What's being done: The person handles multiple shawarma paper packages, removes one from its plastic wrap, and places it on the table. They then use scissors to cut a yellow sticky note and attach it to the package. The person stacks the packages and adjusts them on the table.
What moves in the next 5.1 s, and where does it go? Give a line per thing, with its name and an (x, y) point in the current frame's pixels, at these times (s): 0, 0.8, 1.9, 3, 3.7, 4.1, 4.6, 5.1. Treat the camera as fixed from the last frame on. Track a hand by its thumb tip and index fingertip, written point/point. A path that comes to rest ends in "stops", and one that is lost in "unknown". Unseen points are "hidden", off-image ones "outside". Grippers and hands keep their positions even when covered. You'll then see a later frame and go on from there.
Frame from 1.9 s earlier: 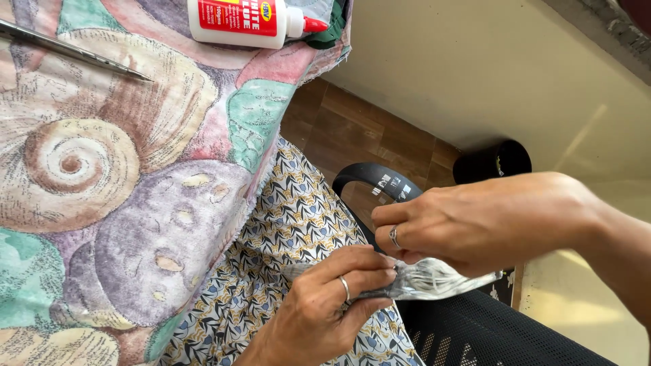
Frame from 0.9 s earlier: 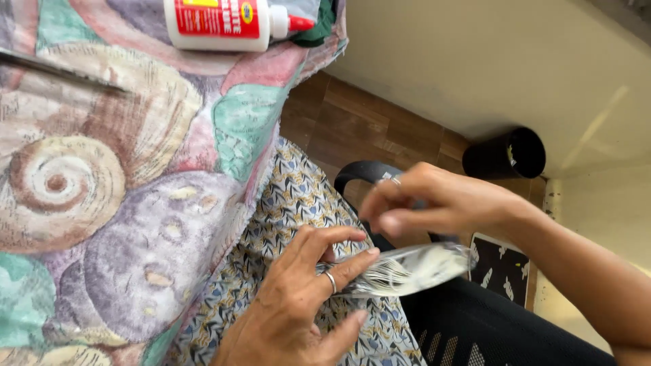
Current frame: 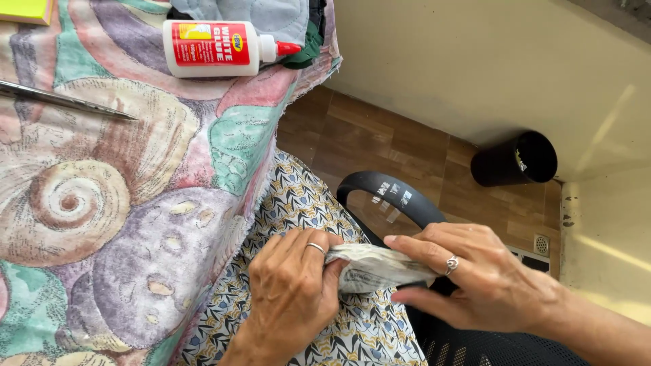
plastic-wrapped shawarma paper package: (371, 267) (361, 258) (373, 247) (423, 210) (413, 267) (405, 273) (411, 254) (386, 238)
left hand: (346, 253)/(338, 247) (348, 270)/(338, 229) (348, 248)/(346, 229) (402, 218)/(393, 206) (397, 289)/(398, 279) (389, 296)/(387, 287) (394, 264)/(384, 263) (355, 232)/(367, 232)
right hand: (392, 294)/(391, 240) (411, 250)/(404, 226) (484, 129)/(482, 125) (470, 229)/(440, 174) (491, 211)/(482, 212) (411, 214)/(408, 219) (438, 193)/(434, 191) (431, 294)/(442, 288)

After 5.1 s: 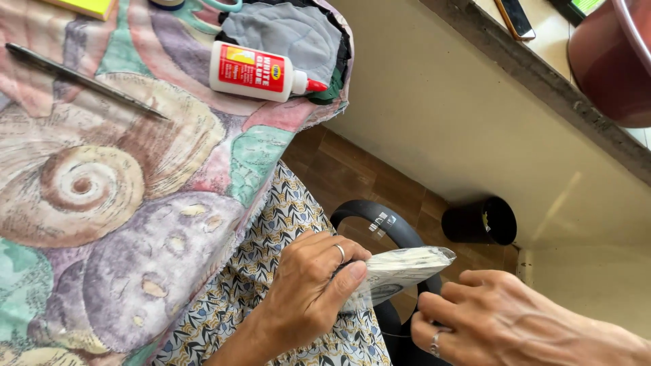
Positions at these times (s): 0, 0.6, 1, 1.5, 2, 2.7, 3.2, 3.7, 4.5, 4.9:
plastic-wrapped shawarma paper package: (387, 274) (381, 284) (396, 303) (387, 288) (364, 283) (387, 217) (405, 337) (383, 231) (321, 261) (347, 257)
left hand: (360, 264)/(367, 267) (369, 281)/(361, 279) (377, 306)/(364, 312) (364, 285)/(361, 282) (326, 266)/(345, 250) (381, 284)/(388, 250) (277, 326)/(291, 250) (396, 289)/(389, 247) (306, 286)/(286, 287) (320, 287)/(309, 288)
right hand: (420, 335)/(429, 331) (425, 270)/(418, 277) (388, 288)/(408, 287) (439, 276)/(408, 256) (420, 286)/(410, 270) (460, 279)/(456, 272) outside/(512, 348) (404, 305)/(414, 291) (328, 244)/(333, 248) (430, 237)/(421, 242)

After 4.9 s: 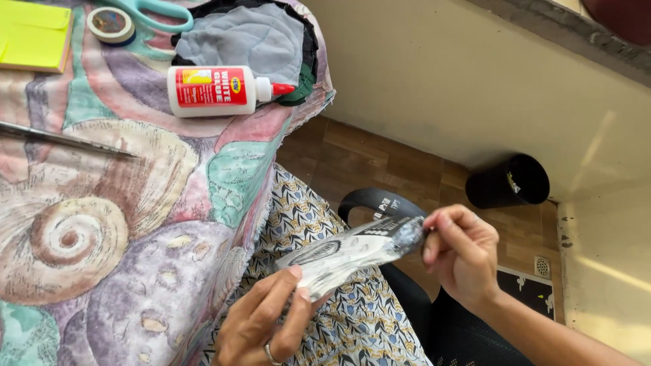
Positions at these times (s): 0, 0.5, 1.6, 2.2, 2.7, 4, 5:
plastic-wrapped shawarma paper package: (348, 255) (309, 234) (323, 241) (328, 240) (310, 231) (300, 288) (308, 258)
left hand: (322, 292)/(307, 296) (296, 289)/(261, 288) (306, 299)/(274, 303) (308, 302)/(282, 299) (245, 330)/(269, 295) (278, 325)/(281, 310) (283, 284)/(266, 271)
right hand: (436, 218)/(427, 225) (389, 230)/(388, 229) (372, 225)/(367, 227) (376, 223)/(372, 227) (373, 339)/(381, 329) (287, 283)/(298, 286) (340, 256)/(315, 236)

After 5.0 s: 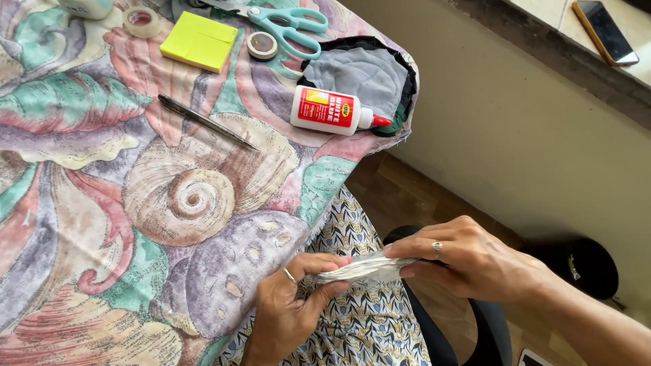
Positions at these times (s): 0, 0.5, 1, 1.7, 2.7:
plastic-wrapped shawarma paper package: (366, 270) (372, 271) (261, 274) (185, 273) (189, 261)
left hand: (344, 284)/(333, 269) (341, 266)/(337, 249) (215, 77)/outside (182, 248)/(141, 196) (214, 78)/outside
right hand: (403, 275)/(384, 251) (407, 264)/(391, 241) (349, 146)/(337, 128) (192, 240)/(156, 191) (274, 53)/(264, 46)

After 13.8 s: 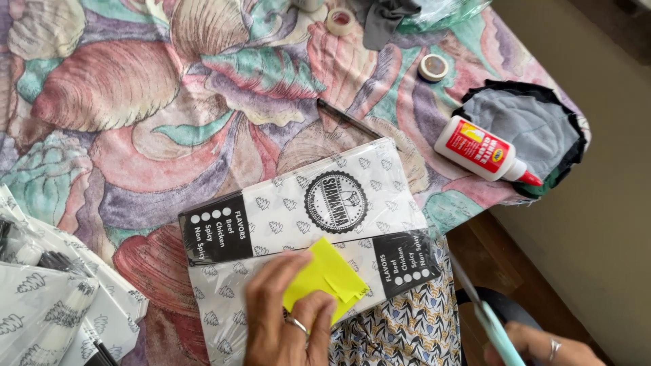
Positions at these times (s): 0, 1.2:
yellow sticky note pad: (325, 282) (317, 232)
left hand: (332, 299)/(326, 301) (301, 222)/(297, 222)

